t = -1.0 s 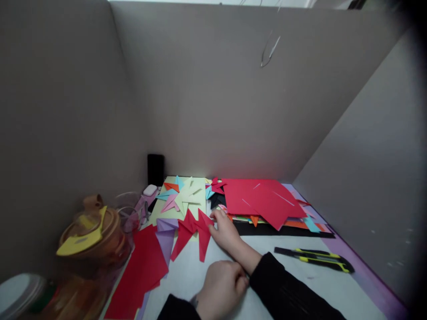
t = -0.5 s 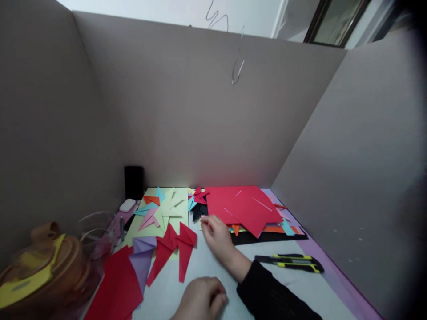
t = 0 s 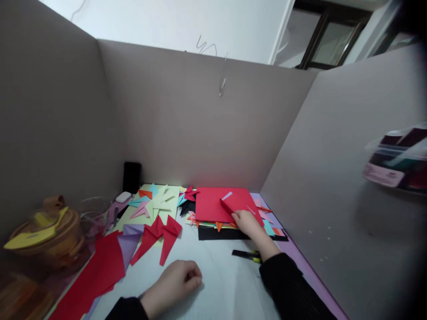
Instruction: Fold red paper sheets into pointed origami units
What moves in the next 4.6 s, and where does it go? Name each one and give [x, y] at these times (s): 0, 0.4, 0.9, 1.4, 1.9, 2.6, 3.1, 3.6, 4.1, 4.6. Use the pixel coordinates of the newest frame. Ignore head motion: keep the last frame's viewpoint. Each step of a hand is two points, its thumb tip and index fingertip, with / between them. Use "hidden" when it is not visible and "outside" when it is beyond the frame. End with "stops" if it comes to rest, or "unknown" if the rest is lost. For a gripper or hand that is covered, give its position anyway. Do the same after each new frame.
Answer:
red square paper sheet: [239, 205] [188, 272] [208, 250] [188, 278] [178, 261] [190, 284] [202, 282] [202, 287] [207, 289] [206, 290]
lilac square paper sheet: [227, 196] [165, 242] [172, 254] [198, 229] [227, 204] stops
left hand: [199, 281]/[202, 282] [172, 245]/[184, 242] [166, 253]/[167, 242] [182, 266]/[182, 252] [170, 256]/[172, 247] [179, 262]/[178, 253] [192, 282]/[197, 267] [191, 287]/[188, 271] [191, 290]/[193, 282] [190, 287]/[190, 279]
right hand: [235, 214]/[233, 214] [207, 284]/[190, 276] [223, 259]/[216, 253] [211, 269]/[210, 278] [218, 235]/[221, 221] [222, 283]/[210, 274] [224, 273]/[232, 282] [222, 276]/[232, 285] [223, 267]/[230, 265] [222, 268]/[226, 265]

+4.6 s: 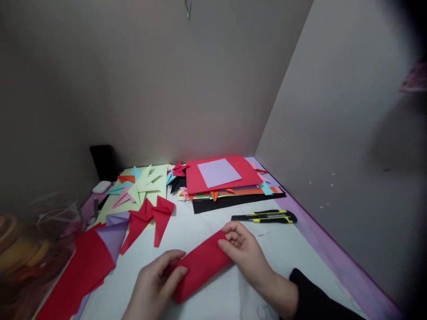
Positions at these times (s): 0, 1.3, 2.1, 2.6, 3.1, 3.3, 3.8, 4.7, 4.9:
red square paper sheet: [202, 265] [198, 254] [194, 265] [192, 269] [196, 265] [198, 264] [198, 261] [198, 261] [197, 264]
left hand: [184, 265]/[185, 257] [167, 251]/[167, 245] [164, 263]/[171, 263] [187, 259]/[191, 265] [189, 257]/[191, 264] [188, 259]/[191, 265] [182, 261]/[193, 263] [179, 274]/[185, 249] [175, 253]/[180, 246]
right hand: [218, 240]/[223, 235] [219, 238]/[219, 237] [218, 247]/[210, 239] [212, 260]/[197, 258] [197, 311]/[191, 297] outside/[164, 301] outside/[182, 310] [217, 249]/[213, 222] [222, 245]/[218, 245]

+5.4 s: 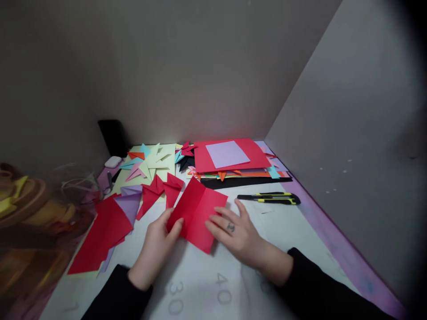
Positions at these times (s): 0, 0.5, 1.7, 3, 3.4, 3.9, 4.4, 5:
red square paper sheet: [198, 214] [204, 213] [202, 210] [204, 211] [204, 210] [205, 209] [205, 212] [199, 216]
left hand: [182, 218]/[180, 212] [187, 235]/[199, 232] [194, 246]/[210, 234] [196, 254]/[209, 247] [196, 253]/[212, 241] [193, 255]/[208, 249] [174, 226]/[190, 212] [195, 244]/[200, 242]
right hand: [221, 228]/[209, 226] [222, 231]/[212, 234] [218, 212]/[219, 216] [220, 215]/[215, 214] [217, 246]/[207, 238] [230, 222]/[226, 220] [224, 233]/[216, 227] [225, 238]/[211, 237]

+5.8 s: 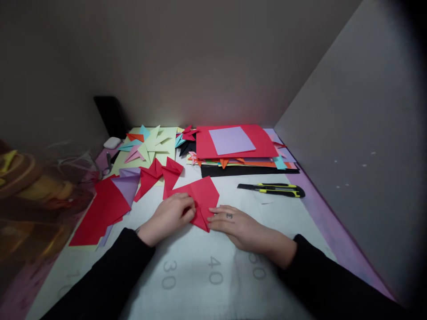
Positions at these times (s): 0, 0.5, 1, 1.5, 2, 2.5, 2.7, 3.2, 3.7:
red square paper sheet: [200, 200] [200, 199] [200, 199] [198, 201] [195, 201] [195, 202] [197, 199] [195, 198] [214, 189]
left hand: [192, 208]/[191, 216] [191, 208]/[191, 215] [192, 208]/[190, 212] [190, 208]/[182, 205] [208, 265]/[212, 231] [176, 231]/[180, 213] [184, 220]/[192, 214] [186, 212]/[188, 213] [189, 215]/[185, 200]
right hand: [223, 227]/[208, 230] [221, 230]/[206, 232] [219, 235]/[205, 235] [217, 243]/[209, 243] [215, 244]/[208, 242] [219, 240]/[207, 242] [219, 241]/[206, 243] [220, 222]/[210, 211] [235, 201]/[239, 190]

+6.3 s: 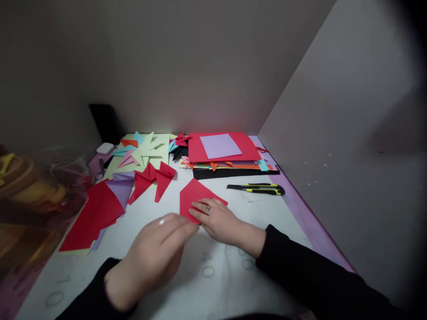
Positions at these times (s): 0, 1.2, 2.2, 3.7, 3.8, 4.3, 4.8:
red square paper sheet: [198, 197] [190, 203] [188, 198] [187, 205] [186, 205] [184, 202] [183, 200]
right hand: [200, 221]/[189, 212] [206, 200]/[206, 208] [197, 197]/[201, 200] [204, 205]/[204, 206] [201, 202]/[202, 203] [194, 199]/[198, 200] [192, 198]/[195, 197]

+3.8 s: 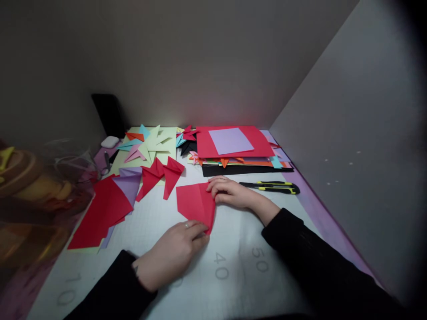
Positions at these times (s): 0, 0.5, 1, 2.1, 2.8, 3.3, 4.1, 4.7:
left hand: [203, 242]/[210, 238] [206, 228]/[214, 218] [205, 227]/[214, 218] [207, 229]/[212, 222] [206, 231]/[211, 223] [205, 227]/[211, 227] [204, 227]/[213, 226] [202, 228]/[214, 224]
right hand: [212, 200]/[213, 201] [204, 197]/[208, 198] [202, 195]/[205, 194] [199, 195]/[203, 195] [206, 185]/[204, 183] [223, 231]/[207, 235] [225, 233]/[208, 239] [227, 244]/[212, 247]

